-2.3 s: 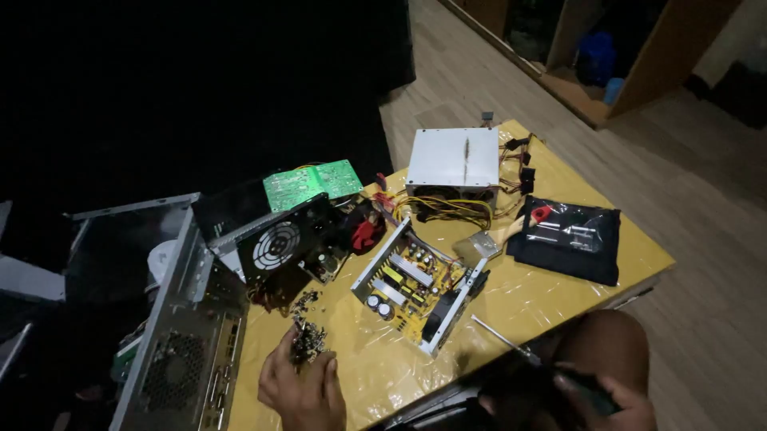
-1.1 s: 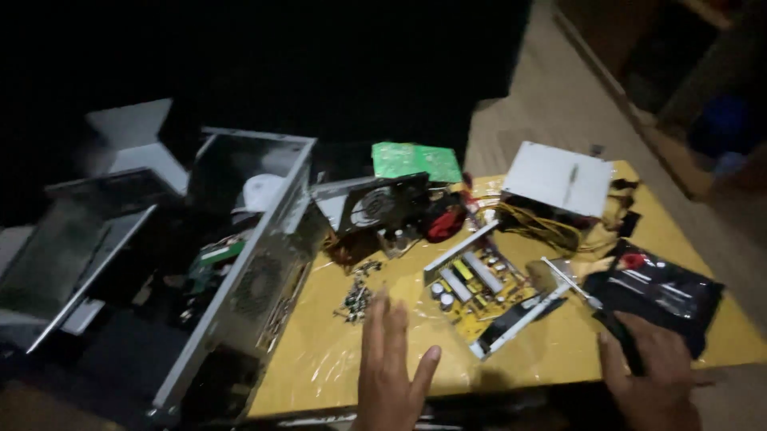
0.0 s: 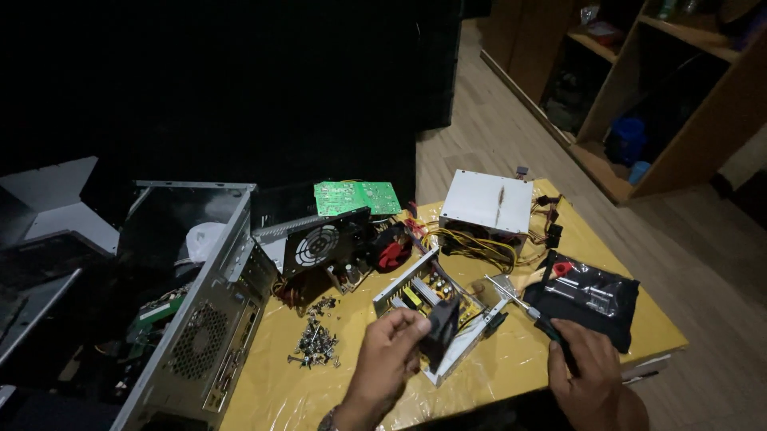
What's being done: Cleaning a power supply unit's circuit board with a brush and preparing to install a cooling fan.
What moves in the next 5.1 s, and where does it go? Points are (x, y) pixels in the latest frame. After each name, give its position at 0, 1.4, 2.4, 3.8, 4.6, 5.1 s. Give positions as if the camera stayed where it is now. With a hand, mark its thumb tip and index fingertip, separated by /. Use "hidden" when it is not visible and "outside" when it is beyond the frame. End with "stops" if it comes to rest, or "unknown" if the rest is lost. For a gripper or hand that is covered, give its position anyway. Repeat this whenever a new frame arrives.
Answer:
black cooling fan with red blades: (439, 328) (406, 279) (407, 297) (400, 292) (399, 287) (392, 271)
wooden paintbrush with red tip: (518, 283) (518, 283) (506, 279) (541, 344) (582, 270) (445, 220)
left hand: (424, 325)/(428, 332) (367, 253)/(402, 248) (373, 256)/(410, 270) (369, 256)/(401, 245) (367, 252)/(407, 246) (390, 277)/(383, 244)
right hand: (556, 344)/(556, 323) (521, 289)/(515, 278) (516, 280)/(517, 278) (533, 360)/(538, 347) (573, 278)/(571, 271) (475, 197)/(473, 188)

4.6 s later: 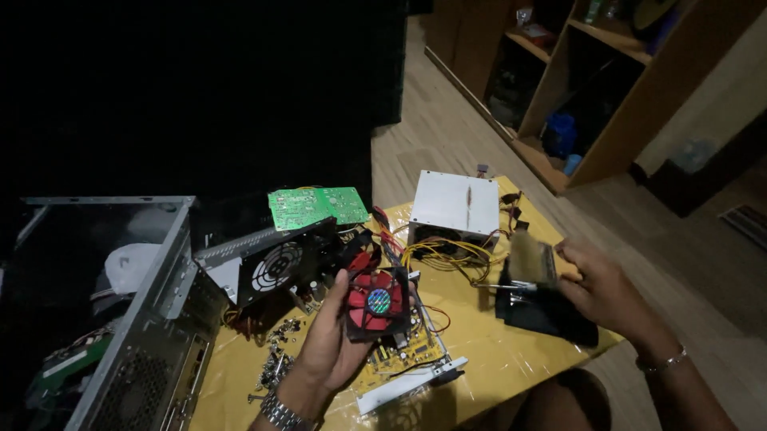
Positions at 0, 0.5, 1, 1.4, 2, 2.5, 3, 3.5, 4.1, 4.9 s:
black cooling fan with red blades: (378, 303) (369, 289) (400, 303) (385, 299) (368, 293) stops
wooden paintbrush with red tip: (556, 268) (428, 229) (456, 246) (435, 267) (412, 304) (424, 314) (426, 304) (408, 314) (429, 296) (413, 306)
left hand: (344, 271)/(386, 258) (378, 301)/(361, 259) (425, 326)/(384, 271) (414, 306)/(365, 268) (391, 307)/(358, 268) (388, 298)/(361, 268) (383, 294)/(358, 266) (372, 309)/(361, 268) (384, 312)/(354, 264) (391, 311)/(350, 265)
right hand: (551, 278)/(548, 271) (466, 204)/(461, 194) (497, 183)/(474, 198) (397, 283)/(396, 276) (387, 311)/(395, 313) (391, 292)/(402, 288) (401, 274)/(407, 275) (392, 320)/(374, 305) (433, 294)/(383, 286) (413, 295)/(408, 295)

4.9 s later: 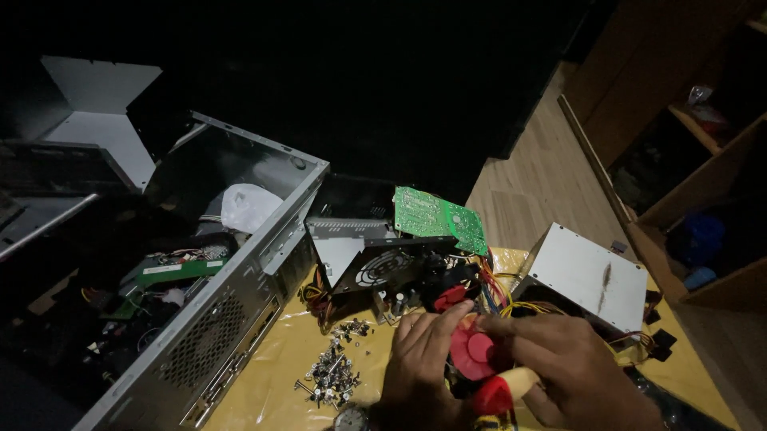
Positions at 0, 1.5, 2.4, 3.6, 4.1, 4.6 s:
wooden paintbrush with red tip: (518, 382) (531, 401) (546, 374) (527, 394) (530, 395) (520, 397)
left hand: (509, 385)/(467, 304) (488, 387)/(467, 303) (496, 382)/(467, 306) (490, 386)/(469, 304) (503, 382)/(468, 306) (482, 386)/(469, 304)
right hand: (524, 370)/(518, 367) (510, 410)/(503, 386) (514, 362)/(510, 353) (504, 388)/(488, 354) (514, 396)/(536, 386) (493, 391)/(483, 355)

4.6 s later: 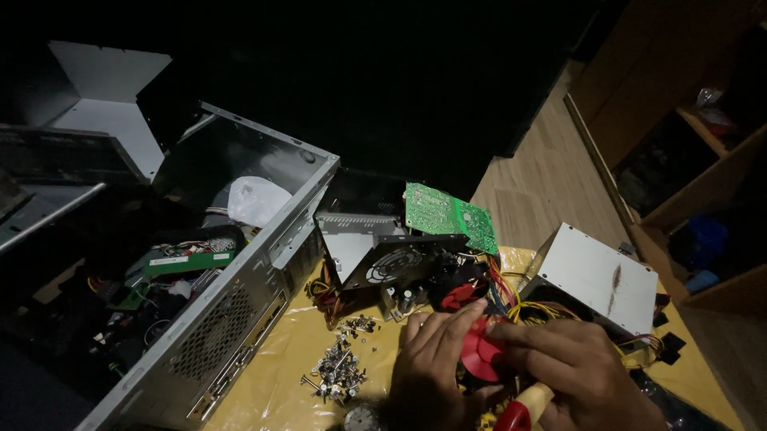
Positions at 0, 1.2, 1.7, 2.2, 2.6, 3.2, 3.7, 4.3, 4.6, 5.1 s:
black cooling fan with red blades: (485, 350) (487, 350) (492, 351) (491, 352) (484, 353) (471, 358) (480, 350) (486, 360) (494, 348) (491, 366)
wooden paintbrush with red tip: (533, 399) (528, 401) (553, 408) (624, 354) (560, 386) (518, 377) (514, 389) (521, 401) (560, 377) (564, 378)
left hand: (499, 388)/(482, 303) (506, 392)/(484, 304) (510, 394)/(484, 307) (523, 378)/(482, 304) (515, 392)/(476, 303) (497, 380)/(474, 305) (487, 378)/(476, 307) (507, 393)/(480, 311) (496, 400)/(488, 317) (498, 392)/(488, 320)
right hand: (507, 392)/(495, 355) (513, 383)/(501, 355) (527, 415)/(536, 392) (585, 318)/(555, 331) (513, 381)/(502, 359) (500, 371)/(497, 361) (477, 380)/(475, 368) (500, 389)/(490, 372) (520, 375)/(507, 363) (510, 373)/(506, 356)

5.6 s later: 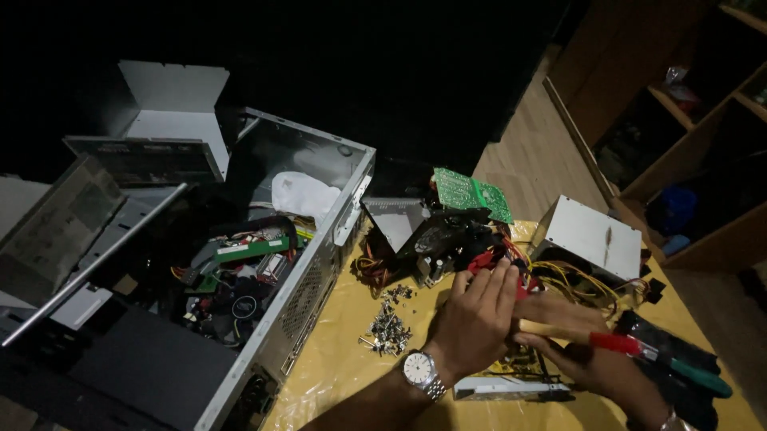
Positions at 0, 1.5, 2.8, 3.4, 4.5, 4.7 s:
black cooling fan with red blades: (518, 299) (535, 298) (519, 295) (527, 295) (514, 295) (517, 292)
wooden paintbrush with red tip: (554, 332) (614, 239) (594, 309) (591, 311) (572, 313) (583, 326)
left hand: (523, 321)/(513, 268) (559, 331)/(525, 262) (516, 283)/(522, 272) (523, 287)/(525, 267) (511, 294)/(508, 265) (516, 295)/(515, 266)
right hand: (531, 314)/(527, 310) (583, 245)/(568, 239) (547, 309)/(535, 303) (579, 316)/(550, 303) (542, 316)/(531, 321) (566, 325)/(535, 323)

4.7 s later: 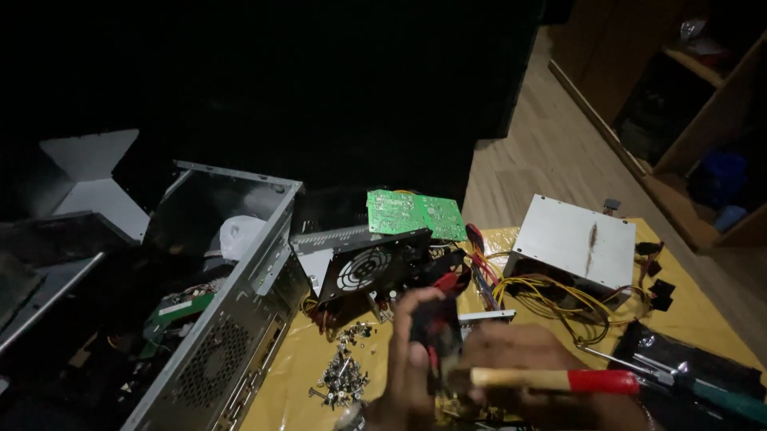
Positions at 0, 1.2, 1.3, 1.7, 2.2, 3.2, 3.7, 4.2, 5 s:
black cooling fan with red blades: (435, 339) (441, 348) (449, 354) (461, 360) (459, 351) (440, 338) (448, 340) (450, 351) (476, 352)
wooden paintbrush with red tip: (518, 378) (546, 332) (536, 329) (544, 346) (605, 323) (537, 360) (526, 378) (589, 321) (562, 311)
left hand: (418, 348)/(444, 302) (429, 344)/(456, 304) (432, 348)/(464, 305) (447, 319)/(481, 300) (431, 305)/(482, 296) (413, 309)/(459, 297) (420, 325)/(460, 303) (410, 325)/(458, 301) (459, 351)/(469, 284)
right hand: (489, 381)/(465, 375) (491, 339)/(483, 347) (489, 341)/(484, 349) (495, 348)/(480, 329) (541, 318)/(528, 310) (488, 360)/(478, 342) (496, 364)/(485, 350) (527, 314)/(530, 318) (502, 318)/(493, 313)

